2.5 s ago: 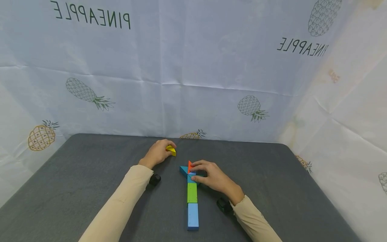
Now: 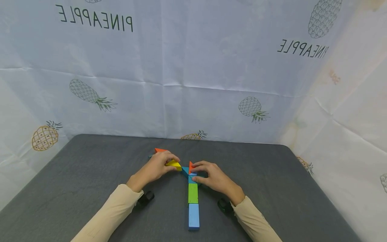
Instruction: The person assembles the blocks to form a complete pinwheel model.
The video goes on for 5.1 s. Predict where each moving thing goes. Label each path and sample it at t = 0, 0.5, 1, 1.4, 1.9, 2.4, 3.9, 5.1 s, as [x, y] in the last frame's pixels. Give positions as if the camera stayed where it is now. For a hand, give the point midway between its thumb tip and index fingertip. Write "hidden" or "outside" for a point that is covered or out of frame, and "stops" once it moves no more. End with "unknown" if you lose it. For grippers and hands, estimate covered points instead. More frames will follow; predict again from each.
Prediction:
yellow triangular block: [175, 165] [175, 171] [175, 172] [178, 173] stops
left hand: [176, 168] [177, 174] [176, 174] [178, 175] [179, 177] [181, 177] [169, 166] [154, 160]

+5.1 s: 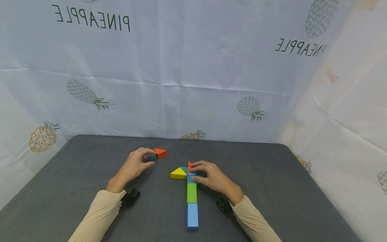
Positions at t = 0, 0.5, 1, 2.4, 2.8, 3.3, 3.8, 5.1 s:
small blue triangular block: [152, 158] [152, 158] [152, 160] [154, 164] [154, 166] [157, 168] [158, 169] [158, 174]
left hand: [153, 161] [153, 162] [152, 163] [154, 167] [155, 169] [158, 170] [159, 173] [163, 179]

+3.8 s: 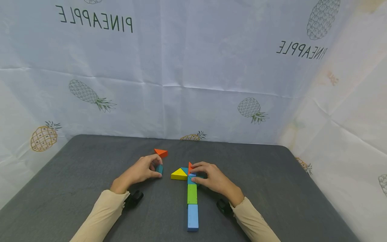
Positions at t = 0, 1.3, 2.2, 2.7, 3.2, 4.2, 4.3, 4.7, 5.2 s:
small blue triangular block: [159, 169] [159, 174] [165, 181] [166, 183] [171, 183] [177, 182] [178, 182] [180, 181] [182, 180]
left hand: [160, 173] [164, 180] [164, 186] [163, 186] [168, 187] [174, 187] [175, 187] [178, 186] [180, 184]

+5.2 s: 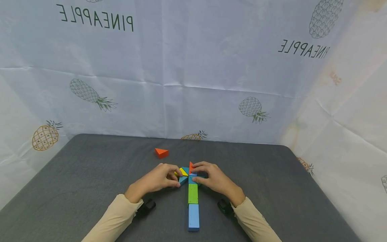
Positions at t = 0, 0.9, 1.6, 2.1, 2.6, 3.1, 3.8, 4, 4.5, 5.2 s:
left hand: [180, 184] [181, 183] [178, 178] [175, 173] [169, 168] [164, 163] [162, 157] stops

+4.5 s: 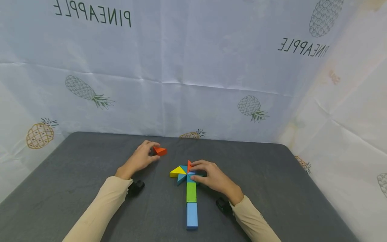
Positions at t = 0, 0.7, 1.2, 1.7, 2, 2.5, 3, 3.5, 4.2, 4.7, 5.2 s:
orange triangular block: [160, 151] [161, 151] [160, 155] [162, 161] [161, 164] [159, 167] [158, 167] [160, 169] [162, 180] [164, 182] [167, 186]
left hand: [158, 153] [159, 153] [160, 158] [160, 164] [159, 166] [161, 171] [162, 171] [163, 173] [164, 184] [161, 184] [164, 190]

